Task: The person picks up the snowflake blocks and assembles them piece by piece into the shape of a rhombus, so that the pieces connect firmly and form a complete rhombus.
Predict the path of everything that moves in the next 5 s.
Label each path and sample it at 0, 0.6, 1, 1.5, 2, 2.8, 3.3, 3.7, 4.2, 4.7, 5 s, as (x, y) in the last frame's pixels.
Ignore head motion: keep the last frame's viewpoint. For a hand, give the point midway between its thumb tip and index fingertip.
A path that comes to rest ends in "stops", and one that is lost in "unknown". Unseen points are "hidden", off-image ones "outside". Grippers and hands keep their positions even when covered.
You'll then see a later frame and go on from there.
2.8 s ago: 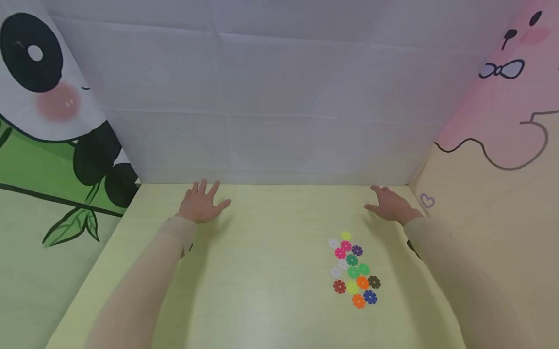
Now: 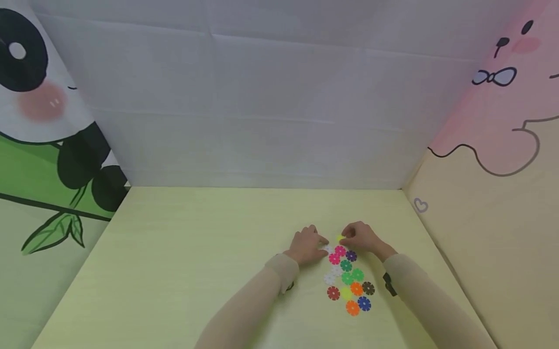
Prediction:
white snowflake block: (328, 249) (321, 245) (316, 243) (305, 240) (305, 239) (288, 237) (283, 236) (283, 237) (283, 238) (282, 241) (281, 242)
yellow snowflake block: (341, 239) (341, 238) (342, 237) (342, 237) (342, 238) (336, 237) (318, 235) (306, 240) (297, 242) (293, 243) (290, 243)
left hand: (320, 247) (314, 244) (307, 240) (297, 238) (296, 238) (279, 235) (275, 235) stops
right hand: (334, 238) (333, 238) (334, 236) (334, 237) (335, 238) (329, 235) (311, 235) (300, 240) (291, 242) (287, 244) (285, 244)

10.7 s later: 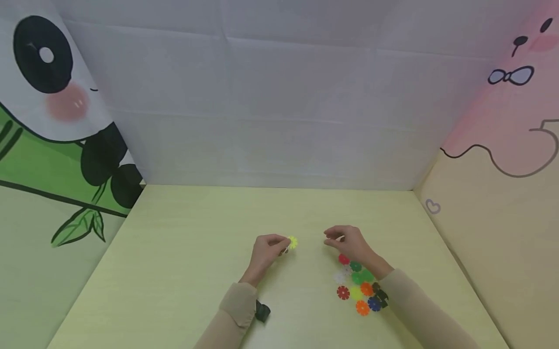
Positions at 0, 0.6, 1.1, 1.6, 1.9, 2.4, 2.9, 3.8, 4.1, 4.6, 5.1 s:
pink snowflake block: (349, 251) (349, 251) (349, 251) (350, 250) (351, 249) (350, 246) (350, 241) (318, 239) (314, 240) (306, 239) (302, 240)
right hand: (317, 237) (335, 244) (338, 248) (340, 248) (340, 248) (339, 245) (337, 240) (309, 239) (305, 240) (298, 238) (295, 239)

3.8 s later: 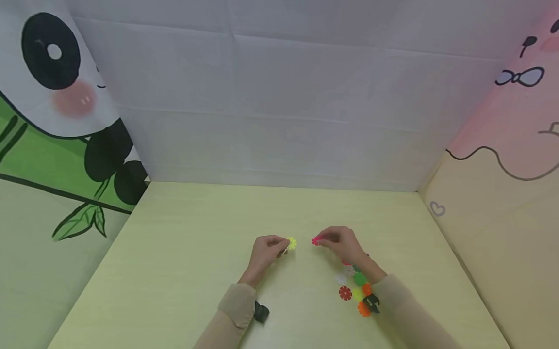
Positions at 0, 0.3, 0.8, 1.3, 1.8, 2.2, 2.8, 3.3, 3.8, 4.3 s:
yellow snowflake block: (291, 243) (291, 244) (294, 246) (293, 249) (294, 250) (293, 251) stops
pink snowflake block: (317, 240) (312, 241) (304, 240) (301, 242) (299, 243) (299, 244) stops
right hand: (309, 241) (304, 241) (297, 239) (294, 239) (292, 242) (291, 244) stops

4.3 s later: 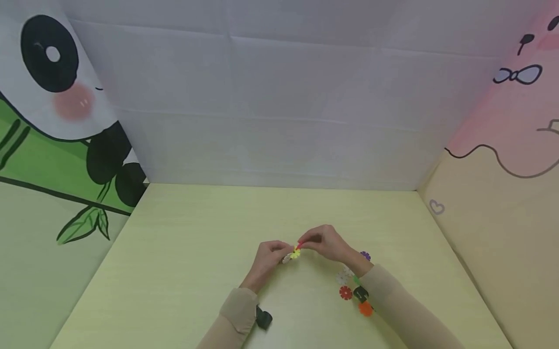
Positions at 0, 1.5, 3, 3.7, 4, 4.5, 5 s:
pink snowflake block: (346, 261) (346, 261) (346, 261) (347, 258) (346, 256) (343, 254) (323, 243)
right hand: (292, 245) (289, 242) (342, 248) (337, 256) (337, 255) (334, 251) (315, 241)

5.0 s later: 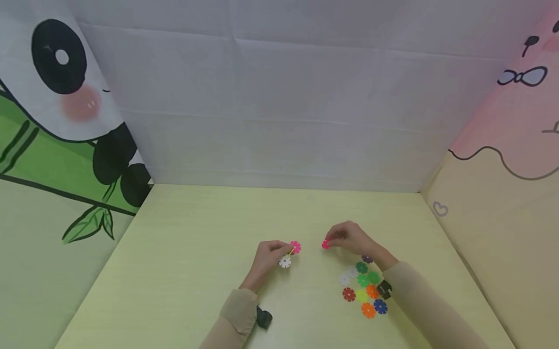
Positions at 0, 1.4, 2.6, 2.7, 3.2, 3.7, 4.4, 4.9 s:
pink snowflake block: (326, 244) (306, 243) (305, 245) stops
right hand: (318, 242) (299, 241) (297, 244) stops

